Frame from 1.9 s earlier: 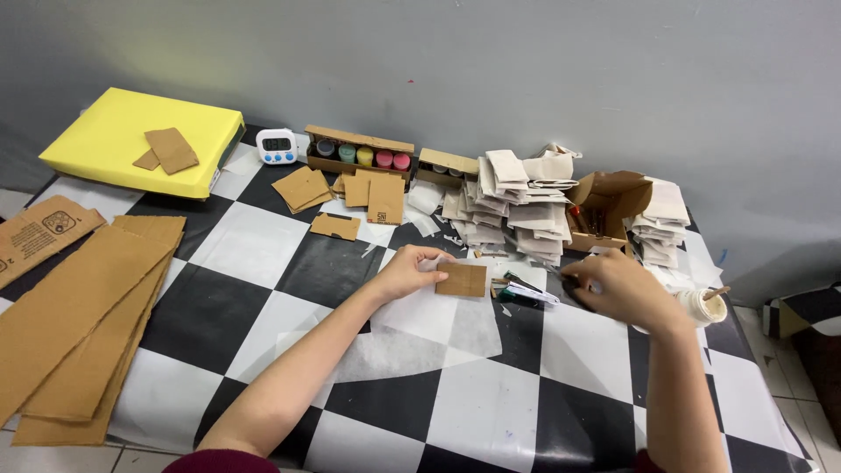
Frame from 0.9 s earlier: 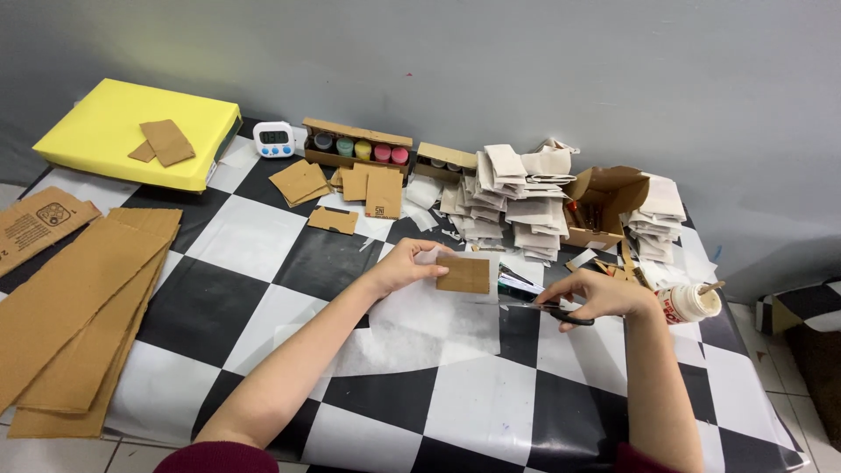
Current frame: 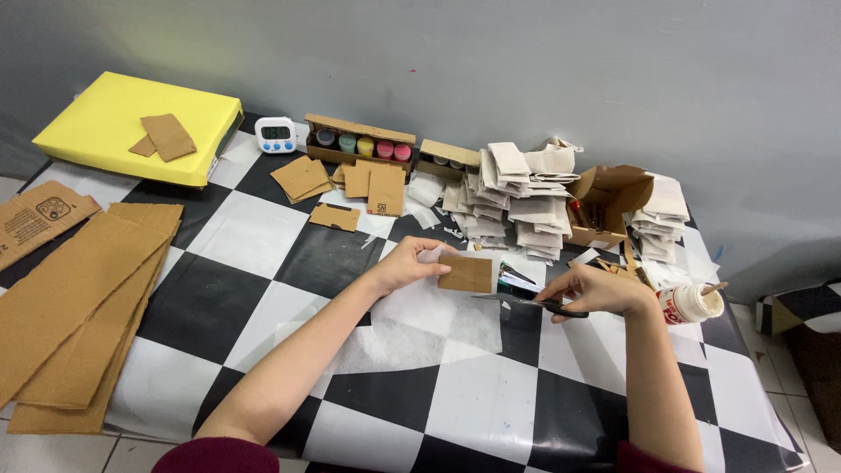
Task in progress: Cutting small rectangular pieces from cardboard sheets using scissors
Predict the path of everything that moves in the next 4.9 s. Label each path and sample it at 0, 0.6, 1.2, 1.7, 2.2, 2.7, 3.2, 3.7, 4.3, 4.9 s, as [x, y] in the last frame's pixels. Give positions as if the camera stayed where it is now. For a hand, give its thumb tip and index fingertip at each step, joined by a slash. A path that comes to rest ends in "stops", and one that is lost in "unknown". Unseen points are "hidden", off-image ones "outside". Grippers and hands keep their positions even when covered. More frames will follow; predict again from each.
small cardboard rectangle with white backing: [465, 273] [467, 274] [466, 275] [468, 277] [467, 278] [468, 278] [453, 245] [433, 205] [443, 232] [455, 245]
thin translucent white sheet: [419, 325] [419, 326] [420, 325] [419, 328] [418, 328] [419, 329] [411, 314] [453, 308] [461, 300] [469, 313]
black-handled scissors: [549, 306] [525, 303] [521, 305] [508, 307] [505, 310] [499, 306] [532, 304] [517, 300] [523, 295] [516, 302]
left hand: [452, 272]/[459, 252] [451, 272]/[460, 253] [452, 272]/[458, 250] [452, 274]/[460, 253] [452, 276]/[458, 253] [453, 275]/[460, 254] [438, 249]/[437, 225] [427, 224]/[413, 211] [437, 252]/[426, 234] [446, 264]/[439, 244]
right hand: [550, 329]/[535, 306] [535, 326]/[519, 305] [541, 332]/[526, 312] [521, 333]/[509, 315] [515, 335]/[506, 317] [506, 325]/[498, 311] [535, 329]/[529, 311] [519, 331]/[511, 300] [527, 328]/[523, 300] [524, 329]/[514, 300]

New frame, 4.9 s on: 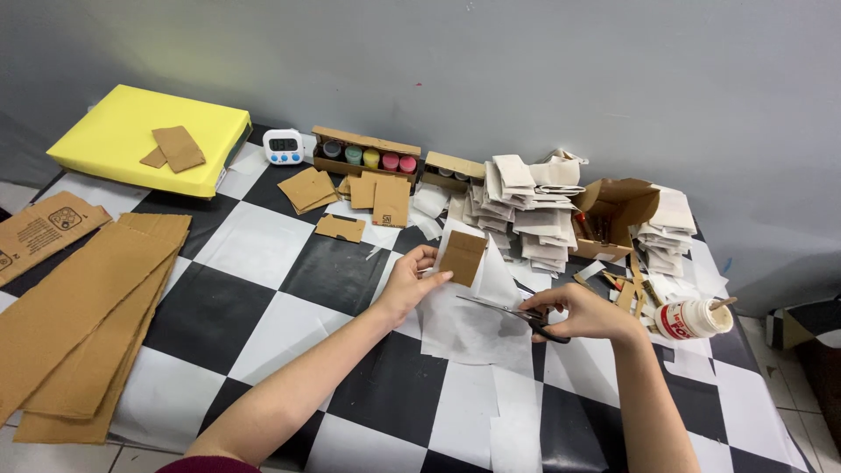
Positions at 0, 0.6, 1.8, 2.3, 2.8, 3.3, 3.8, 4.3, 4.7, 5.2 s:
thin translucent white sheet: [476, 326] [475, 328] [476, 330] [477, 332] [474, 334] [471, 336] [469, 337] stops
black-handled scissors: [523, 315] [518, 314] [517, 316] [516, 316] [513, 314] [509, 319] [505, 318] [502, 318] [509, 318] [499, 315]
right hand: [532, 344]/[521, 314] [525, 342]/[515, 314] [522, 342]/[514, 318] [522, 343]/[512, 318] [515, 337]/[509, 315] [513, 344]/[506, 322] [508, 340]/[502, 323] [505, 338]/[498, 323] [515, 348]/[511, 324] [502, 348]/[500, 322]

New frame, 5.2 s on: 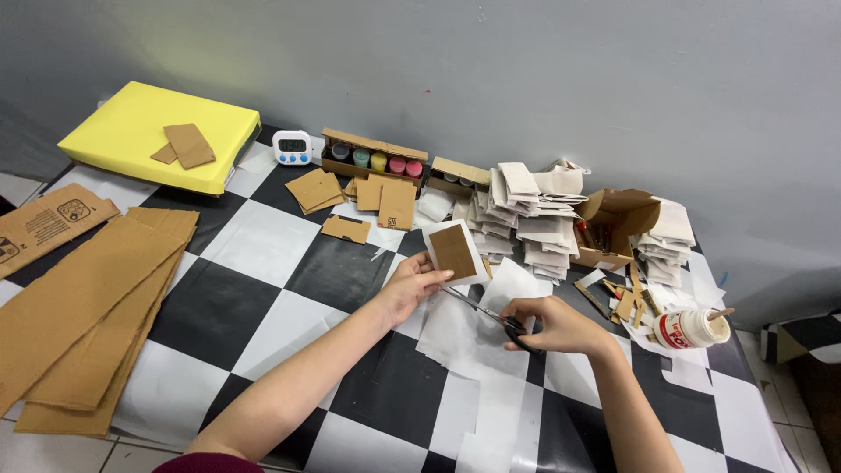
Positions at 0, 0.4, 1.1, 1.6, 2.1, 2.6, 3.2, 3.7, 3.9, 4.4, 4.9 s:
small cardboard rectangle with white backing: [452, 252] [456, 255] [445, 242] [452, 250] [455, 252] [458, 246] [489, 294] [489, 301] [486, 303] [482, 304] [484, 297]
left hand: [452, 275]/[447, 256] [456, 277]/[450, 259] [445, 265]/[439, 248] [452, 271]/[446, 252] [455, 276]/[449, 255] [450, 265]/[446, 246] [473, 304]/[479, 283] [474, 305]/[477, 289] [472, 299]/[475, 290] [460, 291]/[464, 293] [477, 292]/[476, 287]
right hand: [504, 351]/[503, 326] [500, 338]/[498, 321] [501, 338]/[497, 320] [497, 345]/[496, 326] [495, 337]/[491, 320] [505, 344]/[497, 325] [522, 293]/[517, 267] [504, 294]/[505, 300] [499, 297]/[498, 294] [494, 304]/[496, 294] [495, 292]/[496, 294]

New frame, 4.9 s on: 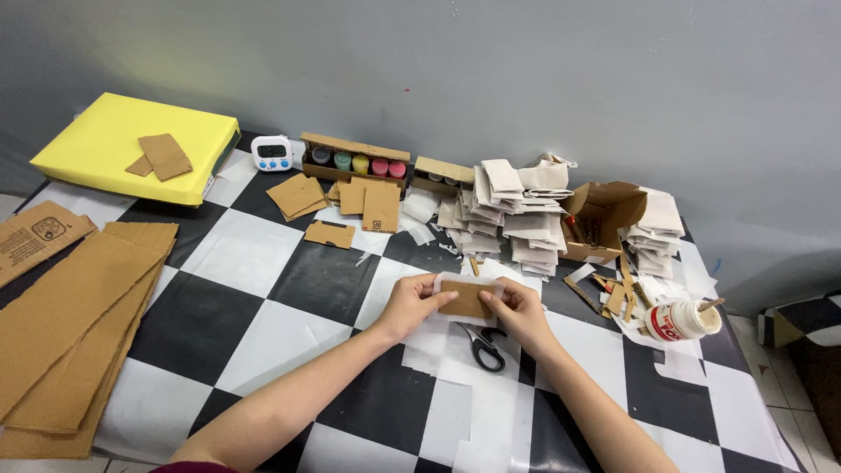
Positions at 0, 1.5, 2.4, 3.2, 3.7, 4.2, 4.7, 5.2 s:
small cardboard rectangle with white backing: [469, 300] [464, 276] [464, 281] [464, 291] [472, 309] [474, 284] [468, 280] [463, 276]
left hand: [462, 294]/[461, 289] [458, 267]/[460, 261] [455, 268]/[462, 253] [454, 277]/[462, 267] [461, 292]/[471, 286] [463, 274]/[461, 262] [461, 278]/[453, 281] [452, 267]/[457, 274]
right hand: [480, 293]/[481, 295] [477, 265]/[482, 275] [475, 270]/[472, 257] [483, 266]/[472, 278] [484, 292]/[476, 294] [489, 277]/[484, 275] [484, 284]/[482, 284] [477, 283]/[475, 286]

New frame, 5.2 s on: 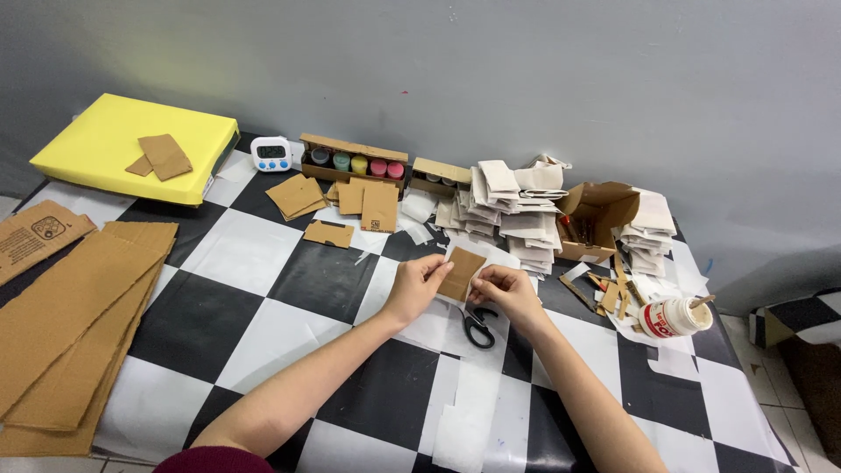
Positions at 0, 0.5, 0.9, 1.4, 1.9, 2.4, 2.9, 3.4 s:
small cardboard rectangle with white backing: [460, 273] [466, 267] [466, 269] [464, 272] [452, 258] [445, 254] [448, 255] [457, 261]
green and silver stapler: hidden hidden hidden hidden [526, 294] [538, 297] [498, 274] [477, 288]
left hand: [448, 265]/[453, 272] [476, 286]/[461, 254] [467, 292]/[466, 252] [468, 293]/[472, 253] [456, 280]/[454, 244] [452, 274]/[445, 239] [455, 274]/[446, 238] [459, 283]/[455, 246]
right hand: [473, 281]/[472, 283] [477, 279]/[477, 283] [476, 281]/[474, 281] [485, 270]/[477, 292] [519, 279]/[525, 272] [563, 315]/[549, 296] [487, 291]/[486, 268] [469, 294]/[470, 279]

